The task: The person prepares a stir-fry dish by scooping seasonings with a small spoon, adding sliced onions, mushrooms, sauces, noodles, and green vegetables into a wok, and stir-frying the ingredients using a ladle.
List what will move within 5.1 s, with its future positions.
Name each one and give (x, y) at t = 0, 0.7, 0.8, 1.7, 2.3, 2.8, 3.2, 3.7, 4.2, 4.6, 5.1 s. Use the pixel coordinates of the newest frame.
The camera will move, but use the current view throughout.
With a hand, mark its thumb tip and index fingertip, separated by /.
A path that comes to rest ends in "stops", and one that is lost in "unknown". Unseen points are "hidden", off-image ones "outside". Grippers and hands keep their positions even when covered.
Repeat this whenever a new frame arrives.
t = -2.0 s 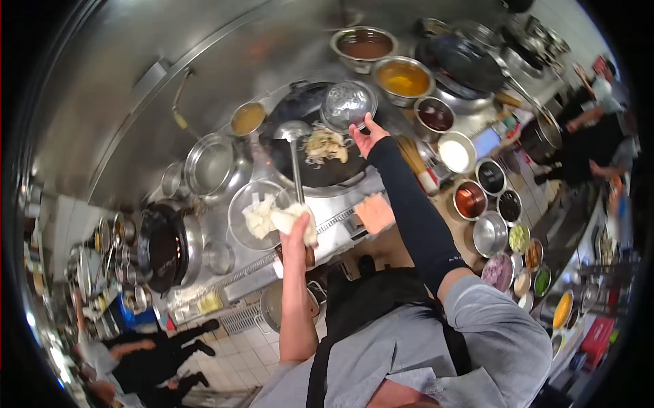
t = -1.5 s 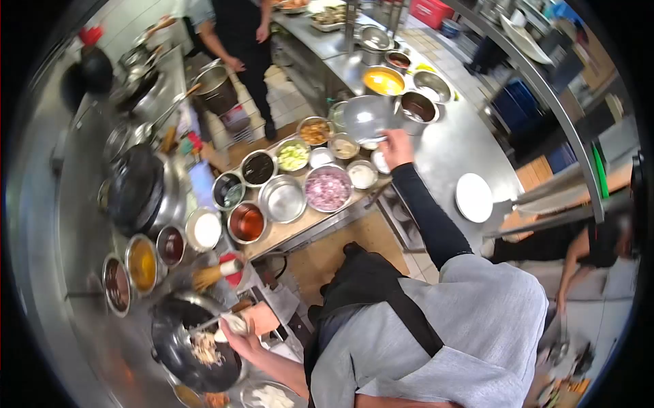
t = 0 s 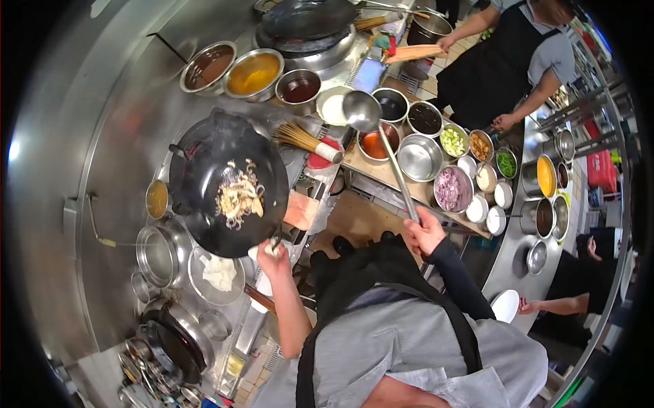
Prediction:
long steel ladle: (386, 146) (402, 158) (403, 153) (247, 166) (235, 160) (208, 141) (239, 256) (310, 332) (307, 351) (277, 345) (223, 178)
black wok: (231, 192) (205, 218) (212, 213) (224, 180) (223, 181) (215, 175) stops
folded white cloth: (264, 250) (218, 276) (222, 274) (265, 212) (268, 210) (255, 200) (332, 292) (416, 355) (420, 343) (364, 350) (301, 282)
left hand: (264, 240)/(264, 241) (225, 266)/(225, 267) (229, 260)/(230, 262) (266, 204)/(269, 205) (270, 201)/(273, 201) (251, 190)/(257, 190) (343, 289)/(329, 287) (415, 349)/(414, 351) (418, 338)/(418, 338) (366, 342)/(364, 346) (304, 272)/(304, 272)
right hand: (406, 222)/(404, 217) (418, 219)/(421, 220) (422, 220)/(422, 218) (309, 164)/(296, 154) (290, 157)/(277, 147) (279, 152)/(266, 153) (318, 262)/(312, 261) (338, 318)/(334, 314) (336, 337)/(337, 336) (319, 318)/(318, 327) (272, 167)/(271, 171)

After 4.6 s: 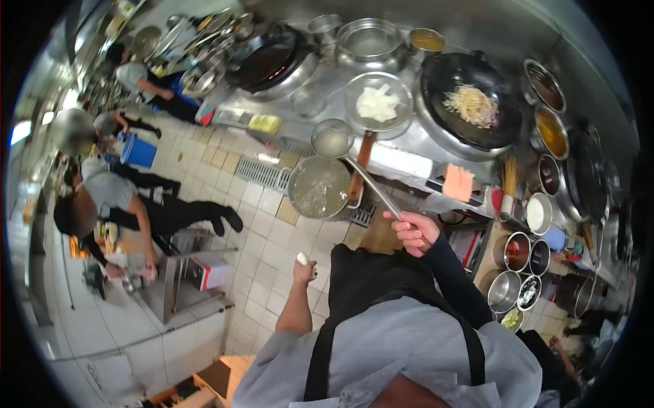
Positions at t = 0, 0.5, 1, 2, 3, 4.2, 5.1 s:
long steel ladle: (360, 169) (505, 117) (510, 148) (506, 133) (499, 131) (540, 278) (544, 282)
folded white cloth: (305, 261) (401, 197) (459, 141) (451, 139) (449, 137) (448, 161) (459, 189)
left hand: (315, 263)/(308, 261) (425, 194)/(421, 195) (477, 143)/(476, 146) (468, 138)/(467, 140) (467, 138)/(467, 140) (474, 157)/(469, 166) (476, 184)/(476, 165)
right hand: (404, 215)/(390, 215) (520, 162)/(515, 161) (510, 215)/(516, 202) (495, 165)/(499, 164) (477, 189)/(484, 181) (511, 295)/(508, 298) (514, 302)/(513, 299)

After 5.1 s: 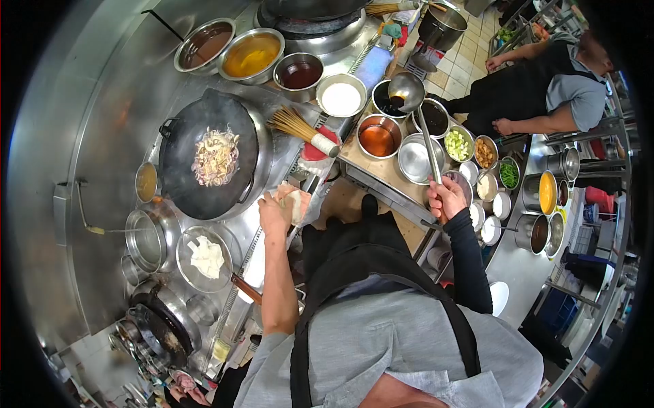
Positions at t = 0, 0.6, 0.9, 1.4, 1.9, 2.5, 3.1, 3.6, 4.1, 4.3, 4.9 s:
long steel ladle: (423, 128) (259, 144) (225, 160) (229, 164) (374, 135) (462, 154) (409, 130) (230, 179) (346, 203) (414, 233) (462, 254)
small metal spoon: (505, 228) (505, 228) (505, 228) (505, 228) (505, 228) (505, 228) (505, 228) (505, 228) (505, 228) (502, 227) (514, 214)
left hand: (288, 200)/(268, 194) (250, 190)/(249, 188) (248, 190)/(246, 188) (246, 192)/(245, 189) (250, 188)/(248, 186) (253, 188)/(250, 186) (251, 185)/(249, 184) (250, 185)/(256, 181) (339, 248)/(342, 238) (398, 273)/(399, 265) (454, 285)/(451, 285)
right hand: (434, 183)/(430, 180) (312, 191)/(306, 188) (264, 197)/(269, 190) (287, 192)/(280, 177) (403, 215)/(394, 204) (463, 210)/(465, 210) (430, 218)/(423, 206) (271, 224)/(267, 218) (495, 233)/(496, 235) (502, 227)/(502, 225) (511, 219)/(509, 216)

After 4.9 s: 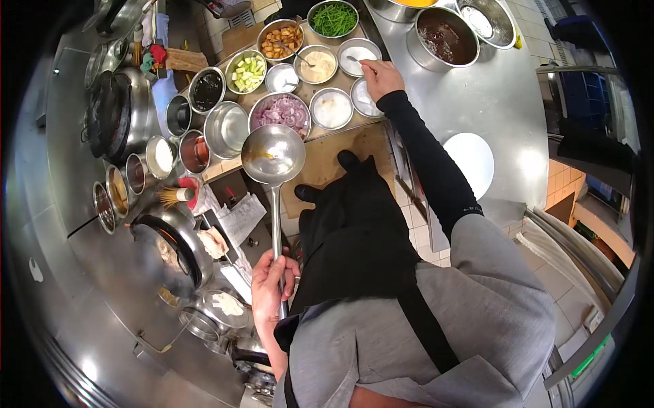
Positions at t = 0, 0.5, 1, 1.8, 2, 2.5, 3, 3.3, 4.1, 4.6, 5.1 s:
long steel ladle: (276, 209) (283, 184) (289, 180) (290, 177) (272, 196) (287, 192) (332, 185) (332, 200) (349, 229) (358, 233) (362, 238)
small metal spoon: (356, 61) (365, 63) (317, 72) (335, 95) (329, 102) (366, 91) (388, 95) stops
brown squeeze bottle with yellowish cap: hidden hidden hidden hidden hidden hidden hidden hidden (416, 309) (406, 280) (404, 283)
left hand: (281, 257)/(289, 251) (288, 228)/(296, 227) (294, 223)/(299, 227) (291, 215)/(298, 219) (280, 234)/(286, 238) (295, 229)/(299, 233) (309, 225)/(307, 232) (295, 231)/(291, 233) (309, 249)/(302, 247) (323, 251)/(319, 246) (326, 254)/(320, 251)
right hand: (366, 68)/(364, 64) (392, 63)/(384, 61) (331, 73)/(329, 70) (351, 91)/(348, 88) (344, 102)/(341, 98) (389, 92)/(382, 89) (493, 135)/(502, 113) unknown

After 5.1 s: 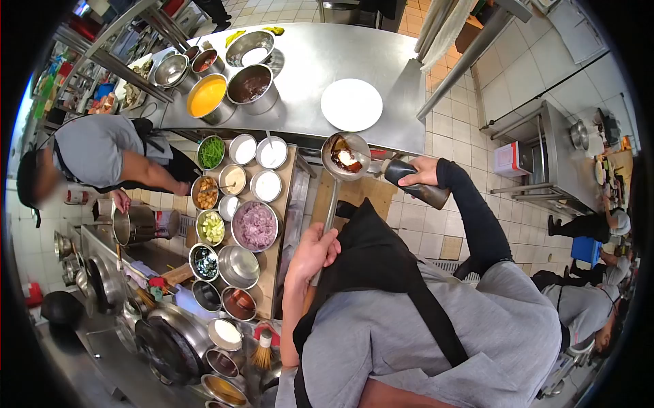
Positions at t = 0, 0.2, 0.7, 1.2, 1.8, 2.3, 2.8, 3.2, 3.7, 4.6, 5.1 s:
long steel ladle: (335, 194) (333, 190) (313, 170) (297, 175) (295, 183) (308, 180) (316, 182) (296, 157) (263, 184) (292, 406) (296, 407)
brown squeeze bottle with yellowish cap: (415, 183) (397, 184) hidden hidden hidden hidden hidden hidden hidden hidden hidden
dark squeeze bottle with grey cap: outside outside outside outside outside (379, 132) (378, 132) (345, 62) hidden hidden hidden
left hand: (335, 229)/(333, 234) (332, 227)/(331, 235) (313, 212)/(316, 219) (305, 212)/(307, 220) (304, 215)/(305, 223) (314, 214)/(313, 222) (319, 216)/(319, 223) (303, 204)/(309, 210) (278, 228)/(288, 224) (309, 388)/(309, 385) (314, 390)/(315, 390)
right hand: (402, 184)/(408, 178) (387, 184)/(384, 172) unknown

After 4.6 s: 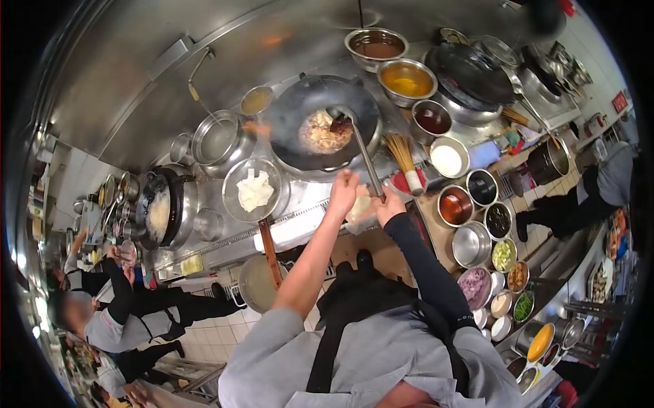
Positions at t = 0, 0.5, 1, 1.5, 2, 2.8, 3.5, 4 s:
long steel ladle: (360, 143) (347, 133) (349, 154) (350, 148) (351, 137) (341, 132) (341, 131) (361, 148)
black wok: (322, 124) (314, 121) (315, 136) (323, 146) (321, 146) (323, 114) (327, 113) (323, 128)
left hand: (357, 178)/(355, 176) (342, 166)/(340, 166) (338, 167)/(333, 168) (356, 200)/(352, 200) (354, 205)/(349, 205) (346, 165)/(343, 165) (344, 164)/(341, 164) (355, 165)/(350, 167)
right hand: (377, 200)/(377, 194) (367, 177)/(377, 165) (404, 194)/(403, 184) (400, 188)/(400, 173) (397, 181)/(398, 167) (369, 150)/(361, 155) (370, 156)/(369, 146) (412, 180)/(408, 173)

